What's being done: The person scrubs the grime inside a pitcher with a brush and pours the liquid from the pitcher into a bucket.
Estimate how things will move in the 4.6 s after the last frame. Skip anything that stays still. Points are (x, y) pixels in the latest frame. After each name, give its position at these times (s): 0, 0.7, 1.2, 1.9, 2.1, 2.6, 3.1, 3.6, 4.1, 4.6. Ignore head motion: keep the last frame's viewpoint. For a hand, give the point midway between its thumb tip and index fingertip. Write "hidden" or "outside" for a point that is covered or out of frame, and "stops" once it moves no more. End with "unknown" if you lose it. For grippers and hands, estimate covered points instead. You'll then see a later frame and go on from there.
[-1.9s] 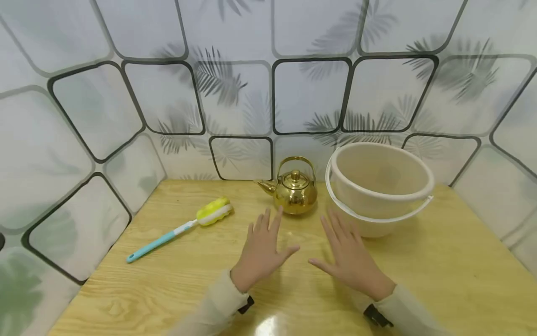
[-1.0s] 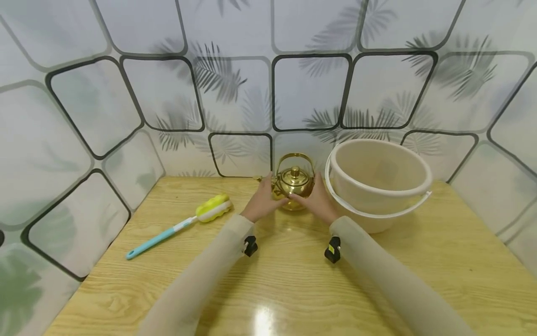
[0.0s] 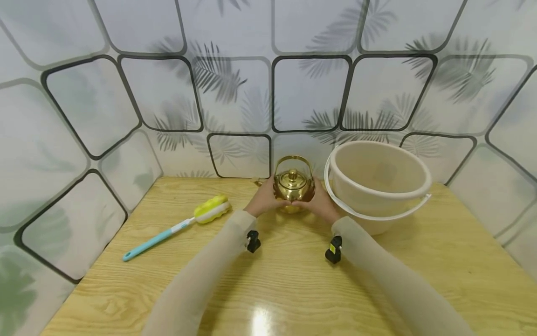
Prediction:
gold metal teapot: (293, 190) (292, 202) (294, 222) (294, 231) stops
gold teapot lid with knob: (292, 179) (291, 188) (293, 210) (293, 216) (294, 217) (294, 217) (296, 217) (296, 216) (294, 207) (255, 199)
left hand: (286, 186) (284, 198) (287, 220) (280, 227) (276, 224) (291, 210) (295, 212) (298, 211) (295, 200) (255, 192)
right hand: (301, 188) (298, 200) (302, 222) (306, 225) (313, 217) (317, 219) stops

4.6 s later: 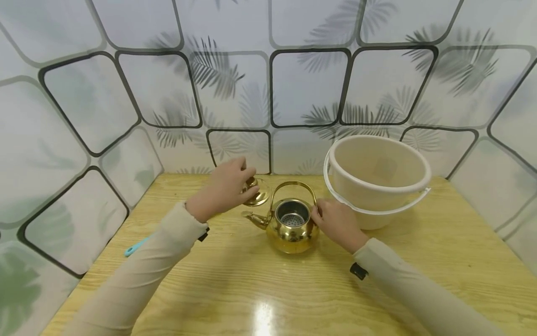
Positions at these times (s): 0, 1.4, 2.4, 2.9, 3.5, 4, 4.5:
gold teapot lid with knob: (254, 194) (214, 234) (210, 233) stops
left hand: (253, 187) (213, 233) (208, 229) (210, 226) (210, 227) (211, 222) (215, 215)

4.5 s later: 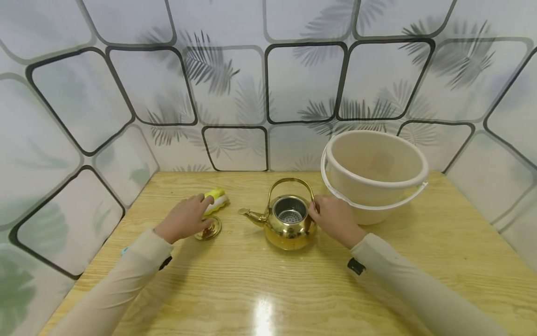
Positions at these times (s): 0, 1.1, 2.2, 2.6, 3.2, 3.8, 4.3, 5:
left hand: (213, 213) (265, 202) (299, 219) (299, 226) (298, 228) (296, 229) (295, 227) (293, 222)

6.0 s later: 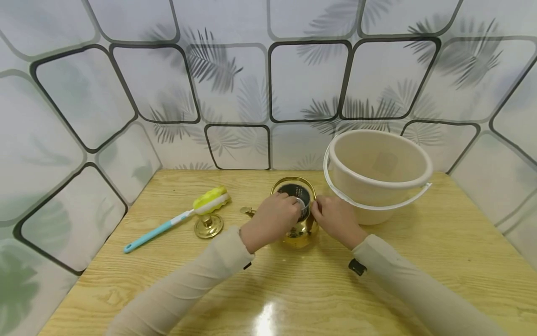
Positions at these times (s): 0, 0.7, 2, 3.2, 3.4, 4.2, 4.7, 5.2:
steel tea strainer basket: (294, 198) (282, 186) (217, 194) (235, 213) (236, 216) stops
left hand: (294, 213) (282, 202) (223, 207) (226, 225) (227, 226) (233, 230) (218, 220) (177, 213)

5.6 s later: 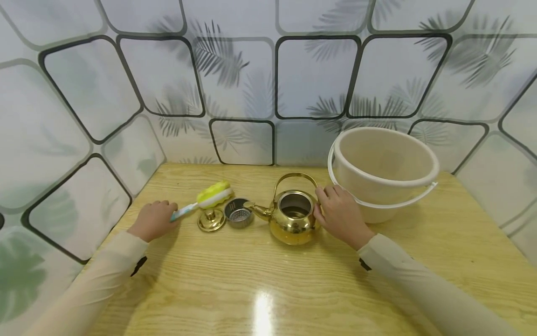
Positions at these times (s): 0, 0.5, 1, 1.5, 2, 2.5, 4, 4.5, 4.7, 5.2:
yellow sponge brush with blue handle: (181, 212) (181, 212) (179, 196) (177, 196) (171, 190) (172, 178) (245, 160) (253, 158) (262, 158) (282, 165)
left hand: (177, 217) (173, 219) (169, 210) (170, 209) (164, 202) (167, 194) (236, 167) (246, 163) (253, 158) (271, 162)

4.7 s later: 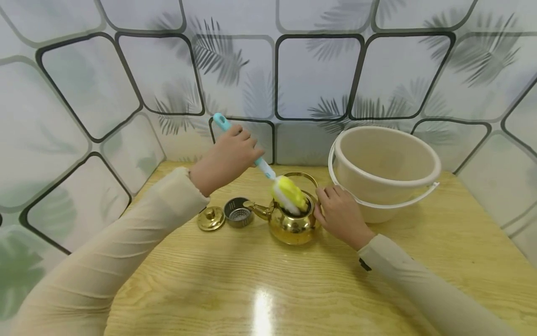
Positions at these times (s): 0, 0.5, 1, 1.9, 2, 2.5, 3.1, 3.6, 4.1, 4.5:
yellow sponge brush with blue handle: (261, 163) (279, 169) (284, 175) (288, 169) (290, 170) (296, 172) (294, 175) (295, 176) (292, 172) (289, 173)
left hand: (252, 158) (271, 162) (283, 163) (289, 169) (290, 167) (296, 170) (294, 177) (292, 177) (287, 171) (286, 169)

